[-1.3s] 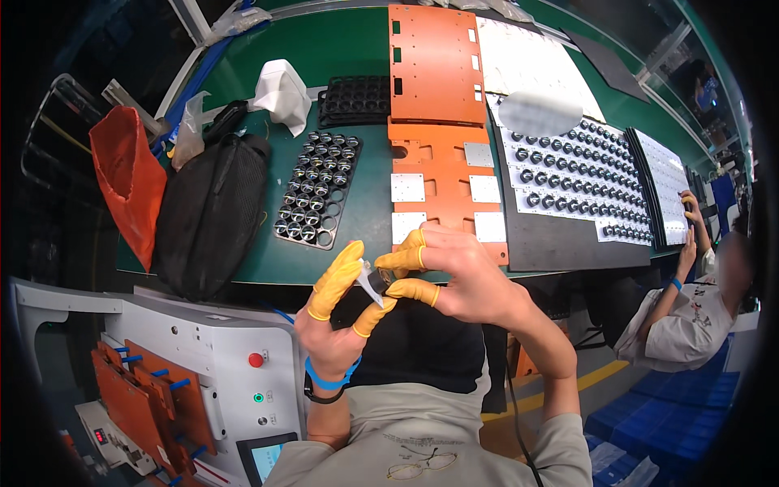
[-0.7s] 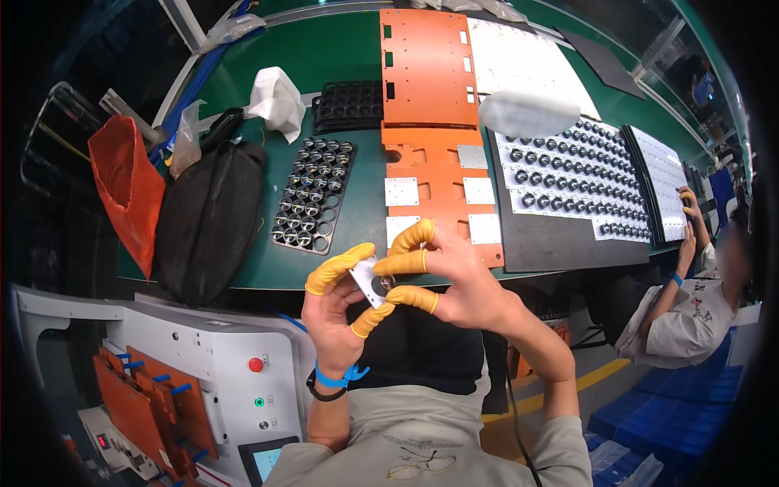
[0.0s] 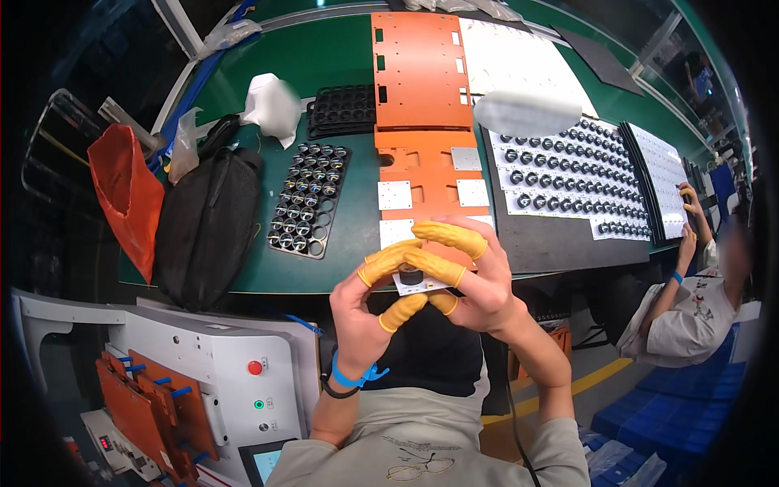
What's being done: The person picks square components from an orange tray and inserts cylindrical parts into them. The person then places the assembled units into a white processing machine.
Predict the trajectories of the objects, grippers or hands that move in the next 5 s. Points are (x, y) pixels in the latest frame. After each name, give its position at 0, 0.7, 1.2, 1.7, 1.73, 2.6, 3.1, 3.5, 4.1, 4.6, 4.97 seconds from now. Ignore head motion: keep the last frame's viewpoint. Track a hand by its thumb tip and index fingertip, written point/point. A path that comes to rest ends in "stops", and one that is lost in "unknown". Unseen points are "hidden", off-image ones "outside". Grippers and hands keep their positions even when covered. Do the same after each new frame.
white square plate with black cylindrical part: (415, 279) (381, 160) (389, 162) (390, 162) (390, 162) hidden hidden hidden hidden hidden hidden
orange hinged fixture tray: (426, 146) (426, 146) (426, 146) (419, 142) (419, 142) (430, 200) (433, 191) (441, 212) (274, 304) outside outside
left hand: (427, 298)/(405, 253) (367, 155)/(352, 164) (383, 158)/(364, 173) (383, 159)/(365, 172) (384, 159)/(366, 172) (362, 265)/(351, 256) (415, 276)/(383, 250) (429, 285)/(394, 279) (240, 436)/(227, 382) outside outside
right hand: (426, 280)/(418, 249) (445, 269)/(443, 230) (452, 252)/(449, 212) (443, 81)/(467, 65) (444, 77)/(470, 65) (472, 270)/(474, 223) (499, 223)/(498, 196) (498, 229)/(483, 219) (393, 442)/(338, 365) (301, 446)/(282, 435) (271, 401)/(264, 401)

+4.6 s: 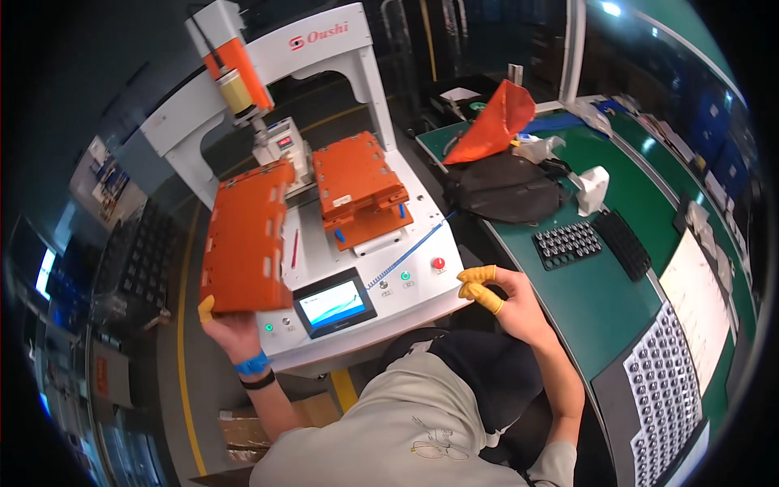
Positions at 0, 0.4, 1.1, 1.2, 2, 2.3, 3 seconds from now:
orange hinged fixture tray: (248, 237) (225, 231) (229, 226) (226, 227) (235, 227) stops
left hand: (211, 291)/(215, 265) (192, 260)/(192, 248) (195, 247)/(206, 241) (194, 251)/(203, 246) (223, 239)/(224, 234) (226, 240)/(230, 235) (294, 329)/(278, 327)
right hand: (469, 290)/(462, 278) (478, 266)/(467, 264) (457, 262)/(449, 263) (457, 263)/(448, 263) (465, 267)/(456, 272) (461, 267)/(452, 273) (374, 213)/(363, 191)

